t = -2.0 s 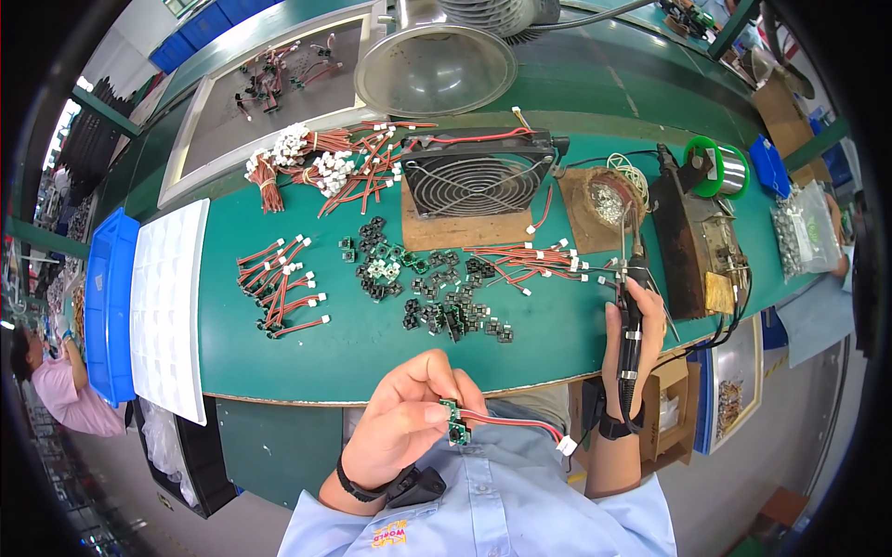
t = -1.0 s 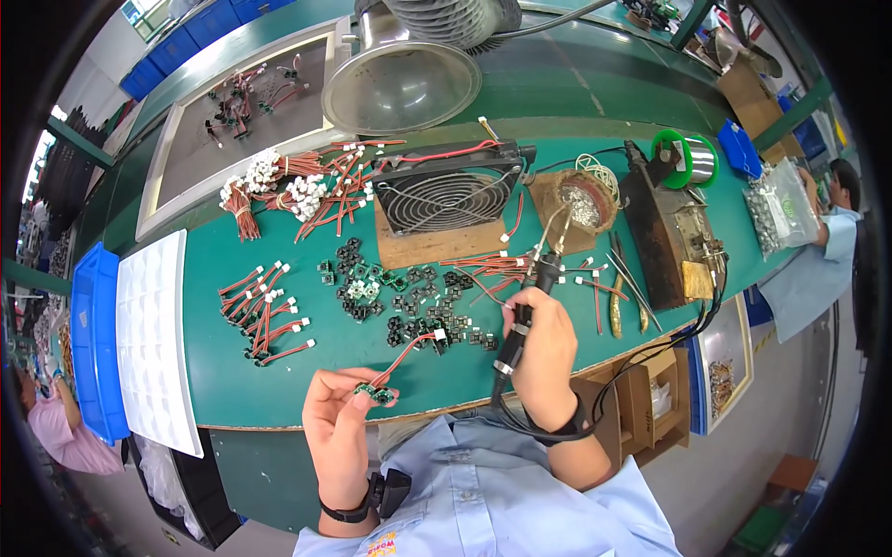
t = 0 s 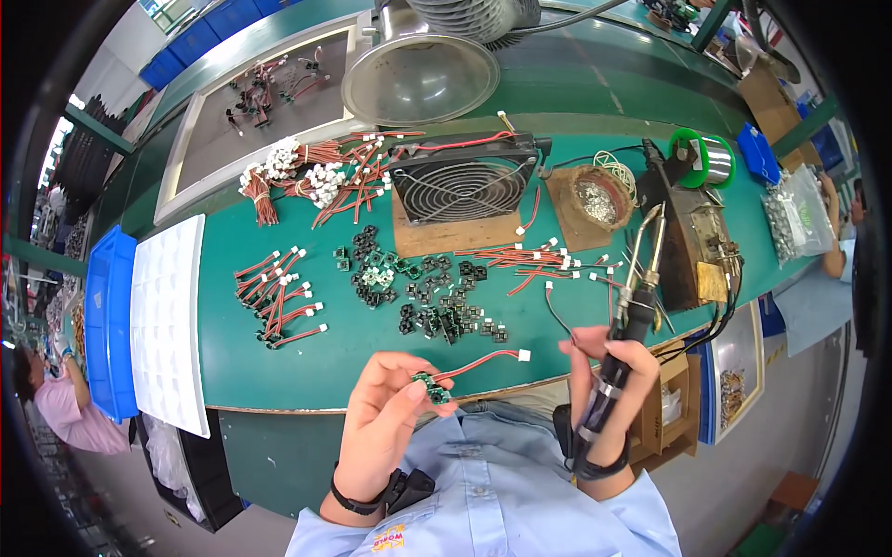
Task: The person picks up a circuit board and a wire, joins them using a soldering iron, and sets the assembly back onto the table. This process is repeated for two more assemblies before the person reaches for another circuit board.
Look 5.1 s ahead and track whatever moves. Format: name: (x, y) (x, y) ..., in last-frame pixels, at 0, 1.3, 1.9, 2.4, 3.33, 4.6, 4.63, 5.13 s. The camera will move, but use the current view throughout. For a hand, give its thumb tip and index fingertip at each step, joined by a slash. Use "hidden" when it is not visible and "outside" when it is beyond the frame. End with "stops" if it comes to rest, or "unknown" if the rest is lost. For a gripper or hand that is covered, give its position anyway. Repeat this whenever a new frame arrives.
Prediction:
black soldering iron: (637, 315) (592, 334) (573, 338) (577, 326) (590, 323) (599, 321) stops
small green circuit board with red lead: (433, 389) (511, 400) (518, 397) (534, 386) (546, 382) (558, 379) stops
red and black wire with white plug: hidden (564, 402) (564, 409) (574, 398) (592, 388) (604, 387) stops
left hand: (417, 382)/(423, 368) (504, 404)/(507, 380) (504, 396)/(521, 373) (520, 382)/(538, 368) (534, 379)/(547, 362) (551, 380)/(553, 359) stops
right hand: (578, 347)/(606, 342) (549, 406)/(594, 375) (540, 418)/(585, 383) (552, 407)/(590, 376) (570, 399)/(597, 360) (580, 400)/(611, 359) (580, 400)/(611, 360) (586, 399)/(620, 358)

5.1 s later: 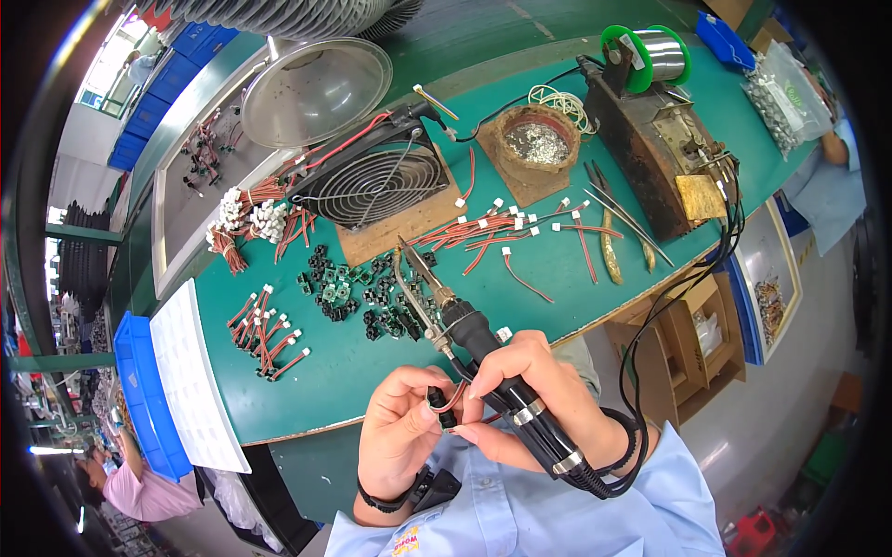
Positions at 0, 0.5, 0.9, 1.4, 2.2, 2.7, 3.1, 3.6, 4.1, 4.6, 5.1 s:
black soldering iron: (472, 331) (476, 329) (475, 327) (475, 324) (470, 324) (470, 325) (466, 325) (457, 326) (472, 319) (489, 321) (446, 327)
small green circuit board with red lead: (442, 407) (446, 405) (448, 401) (448, 401) (445, 403) (445, 406) (443, 404) (442, 404) (409, 412) (326, 382) (295, 402)
red and black wire with white plug: (486, 419) (494, 417) (494, 414) (495, 411) (492, 412) (493, 414) (488, 415) (473, 410) (459, 406) (374, 375) (339, 426)
left hand: (427, 410)/(436, 383) (432, 408)/(440, 383) (435, 404)/(440, 379) (436, 404)/(438, 378) (433, 405)/(436, 378) (432, 406)/(435, 381) (429, 405)/(433, 379) (425, 405)/(428, 382) (403, 415)/(399, 398) (315, 378)/(326, 373) (277, 391)/(303, 393)

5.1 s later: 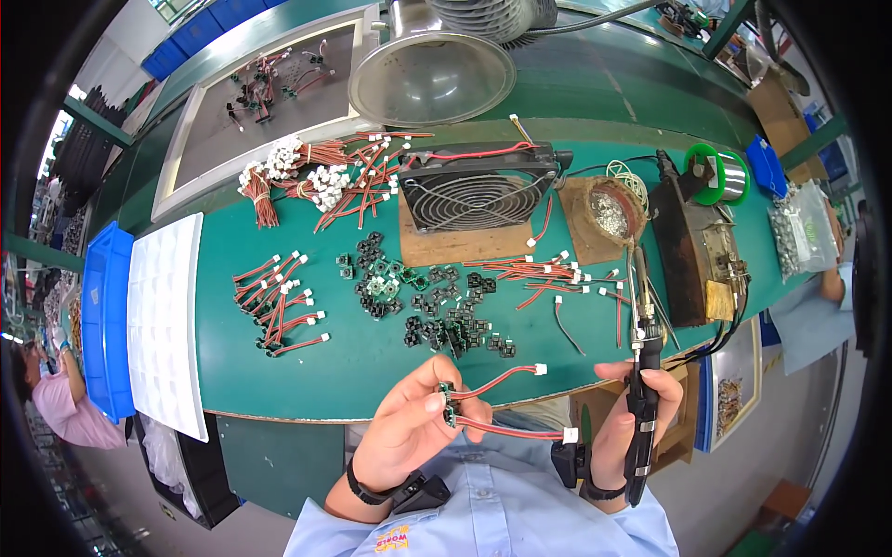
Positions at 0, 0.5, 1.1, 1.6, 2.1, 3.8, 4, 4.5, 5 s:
black soldering iron: (648, 351) (655, 360) (633, 345) (626, 343) (629, 342) (538, 453) (537, 455) (537, 460) (537, 465)
small green circuit board with red lead: (449, 404) (472, 426) (540, 425) (546, 426) (552, 426) (446, 377) (444, 382) (445, 386) (446, 390)
red and black wire with white plug: (516, 432) (524, 468) (577, 428) (580, 429) (584, 428) (493, 354) (493, 356) stops
left hand: (438, 390)/(450, 394) (455, 413)/(468, 414) (520, 429)/(512, 419) (528, 433)/(521, 420) (534, 430)/(521, 421) (445, 379)/(439, 372) (444, 383)/(438, 376) unknown
right hand: (623, 422)/(644, 366) (628, 438)/(646, 386) (593, 425)/(631, 374) (592, 420)/(621, 371) (597, 422)/(625, 371) (529, 479)/(542, 458) (528, 482)/(538, 462) unknown

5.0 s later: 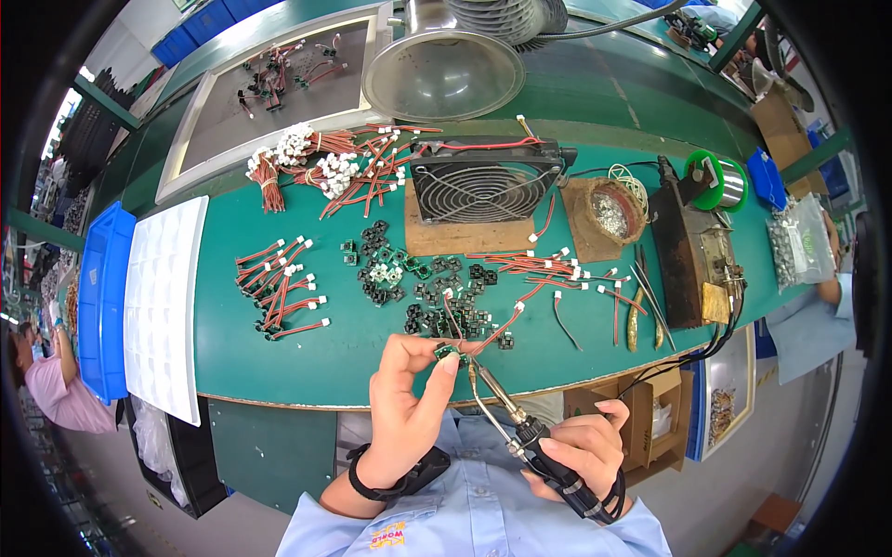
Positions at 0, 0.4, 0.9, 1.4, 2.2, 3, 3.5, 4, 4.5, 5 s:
black soldering iron: (538, 442) (538, 446) (569, 447) (623, 318) (631, 322) (644, 311) (634, 319) (650, 344) (624, 350) (582, 372)
small green circuit board with red lead: (452, 355) (449, 357) (441, 356) (442, 391) (452, 438) (307, 355) (266, 326) stops
red and black wire with white plug: (498, 333) (499, 332) (496, 332) (515, 414) (515, 493) (354, 354) (305, 328) stops
red and black wire with white plug: (563, 324) (563, 324) (563, 324) (563, 324) (563, 324) (563, 324) (567, 319) (554, 410) (544, 418) (528, 406)
left hand: (448, 361)/(440, 354) (448, 363)/(439, 356) (443, 363)/(437, 358) (426, 383)/(436, 391) (438, 434)/(454, 432) (314, 344)/(317, 337) (328, 360)/(315, 345) (547, 418)/(562, 406) (569, 435)/(575, 414) (541, 419)/(551, 409)

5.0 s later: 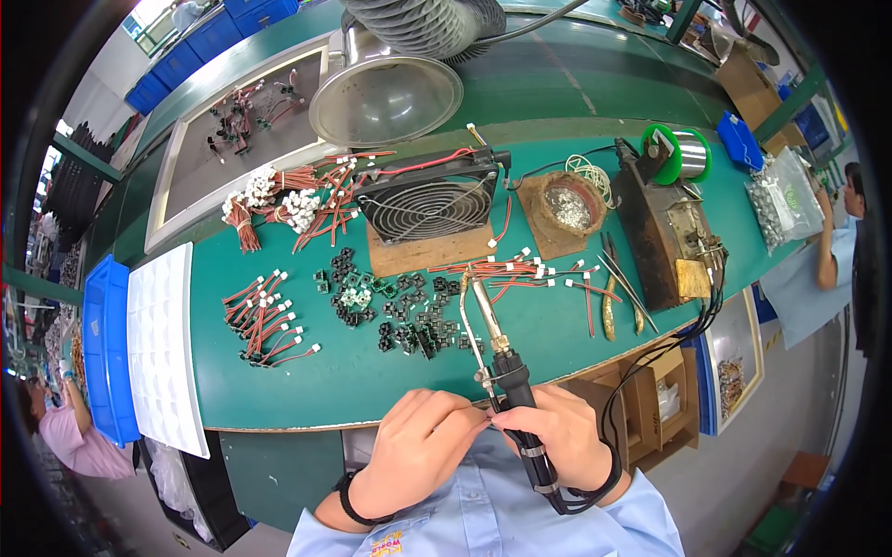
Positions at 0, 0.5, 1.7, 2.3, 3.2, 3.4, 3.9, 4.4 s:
black soldering iron: (513, 379) (583, 332) (604, 324) (679, 355) (675, 334) (673, 344) (708, 354) (650, 364)
red and black wire with white plug: (489, 412) (541, 373) (553, 355) (613, 365) (600, 357) (598, 366) (638, 375) (586, 395)
pile of small green circuit boards: (396, 305) (396, 305) (442, 327) (421, 324) stops
bunch of red wires with white plugs: (502, 272) (502, 272) (502, 272) (524, 275) (546, 334) (513, 342) stops
loose red wire with white plug: (506, 223) (506, 223) (506, 223) (506, 223) (506, 223) (506, 223) (538, 266) (537, 296)
loose red wire with white plug: hidden hidden hidden hidden (566, 257) (566, 257) (524, 285) (494, 313)
left hand: (475, 426)/(479, 416) (391, 366)/(379, 335) (415, 374)/(406, 343) (534, 345)/(538, 294) (586, 354)/(606, 328) (583, 347)/(609, 315) (594, 323)/(605, 306) (513, 396)/(522, 373)
right hand: (506, 427)/(507, 416) (537, 382)/(569, 366) (570, 362)/(597, 350) (635, 382)/(670, 376) (644, 360)/(674, 351) (640, 367)/(669, 363) (675, 377)/(703, 372) (620, 394)/(646, 384)

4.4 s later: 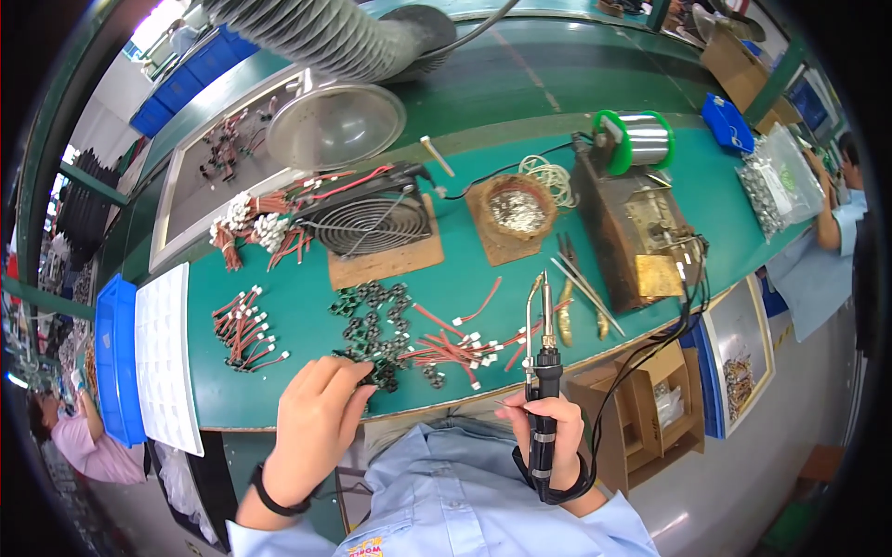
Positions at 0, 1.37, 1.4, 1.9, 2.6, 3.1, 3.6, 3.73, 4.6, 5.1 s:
black soldering iron: (546, 376) (347, 370) (347, 370) (346, 374) (355, 368) (355, 363) (362, 361) (364, 361) (365, 355) (345, 372)
red and black wire with white plug: (507, 405) (322, 423) (322, 422) (321, 415) (333, 413) (338, 414) (345, 413) (346, 413) (350, 411) (315, 430)
small green circuit board: (368, 379) (315, 425) (314, 423) (326, 418) (337, 419) (342, 420) (348, 419) (349, 418) (348, 418) (312, 439)
left hand: (370, 397)/(371, 376) (310, 423)/(314, 405) (308, 422)/(313, 406) (316, 415)/(329, 402) (328, 414)/(338, 403) (332, 413)/(341, 403) (338, 413)/(345, 402) (340, 412)/(347, 401) (341, 417)/(346, 402) (302, 436)/(299, 423)
right hand: (512, 407)/(533, 400) (329, 428)/(342, 402) (329, 428)/(340, 403) (330, 422)/(334, 402) (337, 421)/(348, 397) (345, 420)/(351, 394) (353, 421)/(358, 393) (354, 421)/(359, 393) (356, 419)/(361, 388) (323, 440)/(334, 410)

